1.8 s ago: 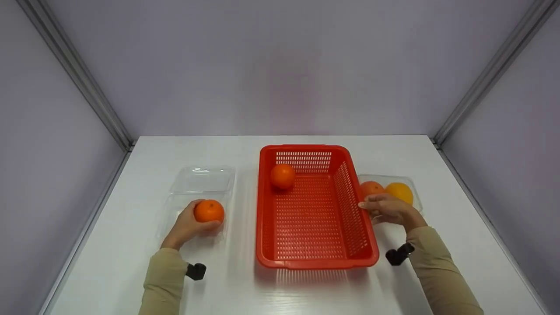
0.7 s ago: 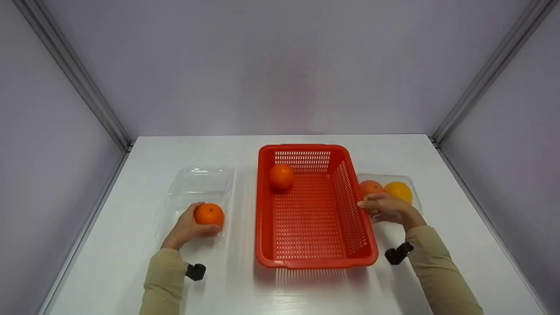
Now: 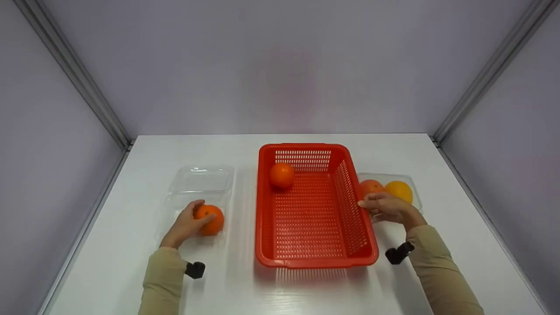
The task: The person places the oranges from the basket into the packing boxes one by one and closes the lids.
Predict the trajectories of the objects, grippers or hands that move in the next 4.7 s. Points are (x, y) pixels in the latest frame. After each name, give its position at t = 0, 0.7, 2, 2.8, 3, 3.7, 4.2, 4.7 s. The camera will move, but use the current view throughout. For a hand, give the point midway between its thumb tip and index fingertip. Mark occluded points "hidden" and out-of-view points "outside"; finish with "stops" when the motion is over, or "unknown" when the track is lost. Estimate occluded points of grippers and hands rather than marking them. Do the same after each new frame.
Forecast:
left hand: (212, 206) (210, 203) (211, 198) (225, 193) (230, 192) (240, 185) (247, 179) (256, 171)

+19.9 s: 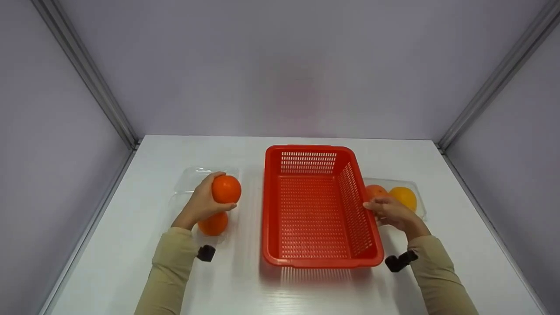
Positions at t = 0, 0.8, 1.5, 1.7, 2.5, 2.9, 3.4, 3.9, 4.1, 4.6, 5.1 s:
orange: (226, 190) (212, 193) (201, 195) (200, 195) (189, 200) (186, 200) (184, 205) (183, 208) (183, 209) (184, 211) (182, 213)
left hand: (232, 187) (218, 190) (208, 191) (206, 192) (195, 196) (193, 197) (191, 202) (190, 205) (190, 206) stops

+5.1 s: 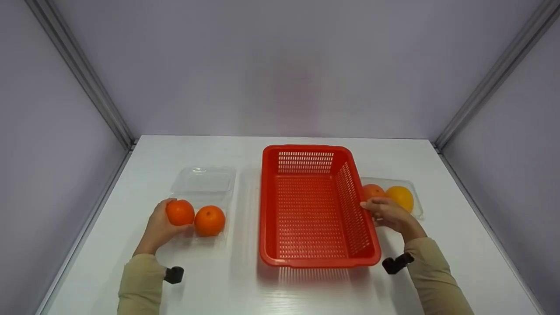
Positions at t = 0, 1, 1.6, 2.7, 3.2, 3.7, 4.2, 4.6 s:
left hand: (186, 210) (187, 214) (190, 216) (172, 199) (170, 197) (172, 194) stops
right hand: (361, 205) (361, 205) (361, 205) (366, 204) (358, 207) (334, 213) (315, 223) (301, 228)

